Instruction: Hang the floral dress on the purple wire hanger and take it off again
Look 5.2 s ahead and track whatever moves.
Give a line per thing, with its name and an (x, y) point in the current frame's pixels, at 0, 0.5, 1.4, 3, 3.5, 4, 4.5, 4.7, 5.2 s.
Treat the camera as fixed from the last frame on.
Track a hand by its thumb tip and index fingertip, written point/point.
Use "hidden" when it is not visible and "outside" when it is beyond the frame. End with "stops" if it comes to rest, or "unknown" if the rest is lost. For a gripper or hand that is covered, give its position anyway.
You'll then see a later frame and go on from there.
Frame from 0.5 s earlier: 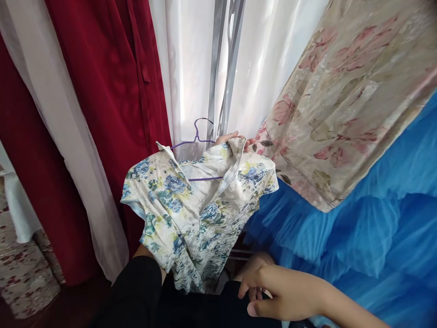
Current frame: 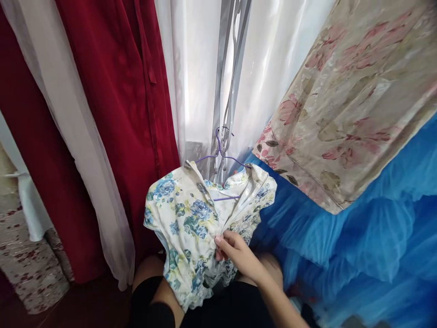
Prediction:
white dress with blue floral print: (201, 230) (201, 223) (206, 216) (214, 225) (215, 270) (238, 265) (232, 224) (213, 225) (211, 204)
right hand: (218, 236)/(221, 249) (218, 242)/(220, 252) (218, 200)/(220, 209) (229, 225)/(230, 235) (217, 245)/(212, 244) (270, 248)/(271, 242) unknown

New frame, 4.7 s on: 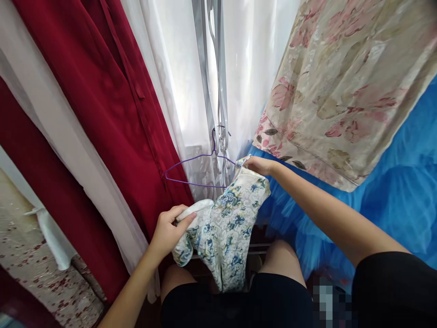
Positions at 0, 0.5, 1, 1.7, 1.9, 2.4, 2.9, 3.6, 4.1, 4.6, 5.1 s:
white dress with blue floral print: (227, 226) (221, 205) (223, 216) (228, 220) (214, 229) (180, 266) (229, 225) (234, 228) (226, 225) (241, 213) (232, 214)
purple wire hanger: (210, 167) (210, 167) (210, 167) (198, 154) (162, 167) (176, 228) (241, 156) (228, 167) (232, 155) stops
left hand: (195, 214)/(193, 218) (170, 169)/(174, 168) (185, 159)/(179, 172) (176, 178)/(179, 179) (173, 186)/(175, 185) (216, 193)/(203, 202) unknown
right hand: (238, 166)/(238, 167) (240, 167)/(237, 169) (252, 178)/(247, 184) (272, 147)/(262, 161) (244, 231)/(231, 230) (230, 230)/(221, 197) (277, 186)/(280, 158) (280, 207)/(296, 193) (240, 225)/(244, 240) (239, 243)/(241, 259) (239, 176)/(242, 190)

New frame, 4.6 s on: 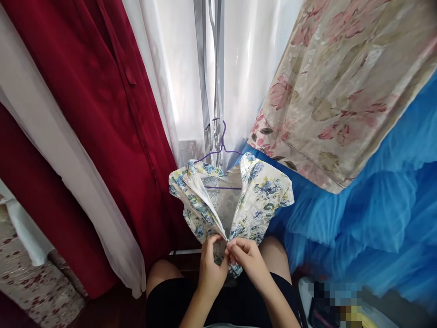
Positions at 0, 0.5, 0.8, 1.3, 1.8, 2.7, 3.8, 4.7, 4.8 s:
white dress with blue floral print: (231, 211) (222, 212) (222, 214) (226, 206) (230, 208) (228, 252) (233, 273) (245, 276) (235, 275)
left hand: (223, 251)/(221, 243) (229, 258)/(239, 258) (225, 235)/(228, 234) (214, 163)/(215, 161) (169, 195)/(170, 195) (226, 215)/(226, 214) (221, 252)/(217, 228) (212, 268)/(218, 259) (191, 248)/(198, 243)
right hand: (227, 241)/(228, 257) (231, 173)/(233, 188) (229, 164)/(224, 173) (228, 181)/(229, 191) (228, 205)/(226, 214) unknown

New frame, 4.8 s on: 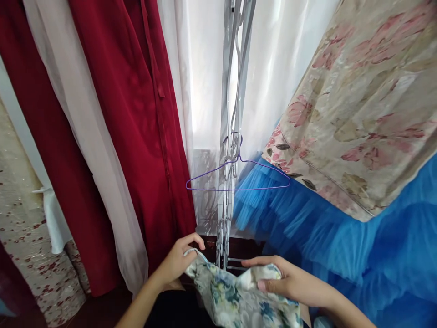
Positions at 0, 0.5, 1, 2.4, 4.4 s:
white dress with blue floral print: (244, 296) (231, 256) (217, 233) (231, 231) (218, 234)
purple wire hanger: (238, 173) (238, 173) (238, 173) (237, 167) (228, 173)
left hand: (199, 258)/(207, 253) (186, 236)/(183, 241) (203, 183)/(204, 185) (191, 176)/(185, 186) (196, 266)/(208, 259)
right hand: (263, 290)/(255, 276) (250, 207)/(246, 200) (240, 199)/(242, 204) (292, 184)/(277, 191) (241, 284)/(234, 285)

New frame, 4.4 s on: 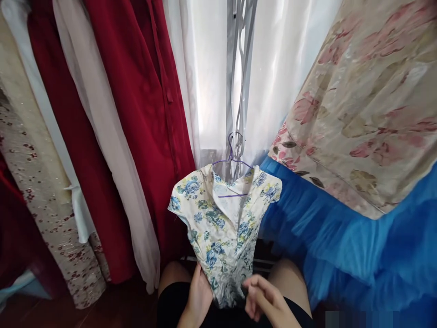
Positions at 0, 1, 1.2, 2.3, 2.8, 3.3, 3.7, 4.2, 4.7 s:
white dress with blue floral print: (224, 230) (236, 222) (237, 219) (231, 219) (224, 215) (237, 228) (251, 264) (275, 257) (229, 224)
left hand: (204, 259)/(215, 253) (240, 263)/(241, 261) (237, 267)/(238, 272) (231, 177)/(233, 178) (186, 156)/(189, 159) (197, 197)/(199, 202) (253, 217)/(257, 218) (244, 261)/(241, 260) (202, 211)/(199, 215)
right hand: (245, 276)/(240, 278) (237, 261)/(231, 275) (239, 253)/(234, 269) (234, 183)/(233, 192) (226, 201)/(227, 210) (257, 216)/(254, 221) (237, 239)/(238, 236) (290, 228)/(290, 223) (244, 172)/(244, 172)

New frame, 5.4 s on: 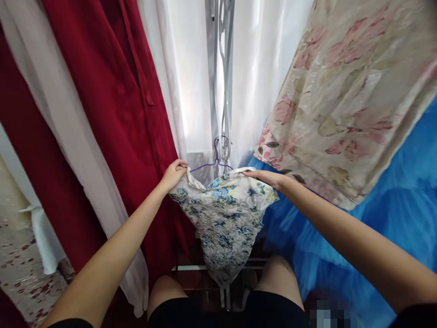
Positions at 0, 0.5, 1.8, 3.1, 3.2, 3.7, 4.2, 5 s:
white dress with blue floral print: (224, 219) (228, 227) (239, 232) (236, 232) (242, 225) (241, 224) (236, 230) (232, 219)
purple wire hanger: (217, 167) (217, 167) (254, 161) (234, 177) stops
left hand: (186, 170)/(187, 166) (192, 171)/(187, 176) (183, 201)/(203, 197) (221, 276)/(212, 261) (239, 271)/(239, 264) (246, 265)/(249, 269) (247, 268)/(253, 265) (184, 169)/(185, 174)
right hand: (243, 175)/(240, 182) (274, 172)/(271, 178) (292, 195)/(301, 181) (242, 261)/(242, 281) (241, 262)/(240, 282) (247, 249)/(242, 267) (242, 179)/(235, 187) (233, 208)/(233, 220)

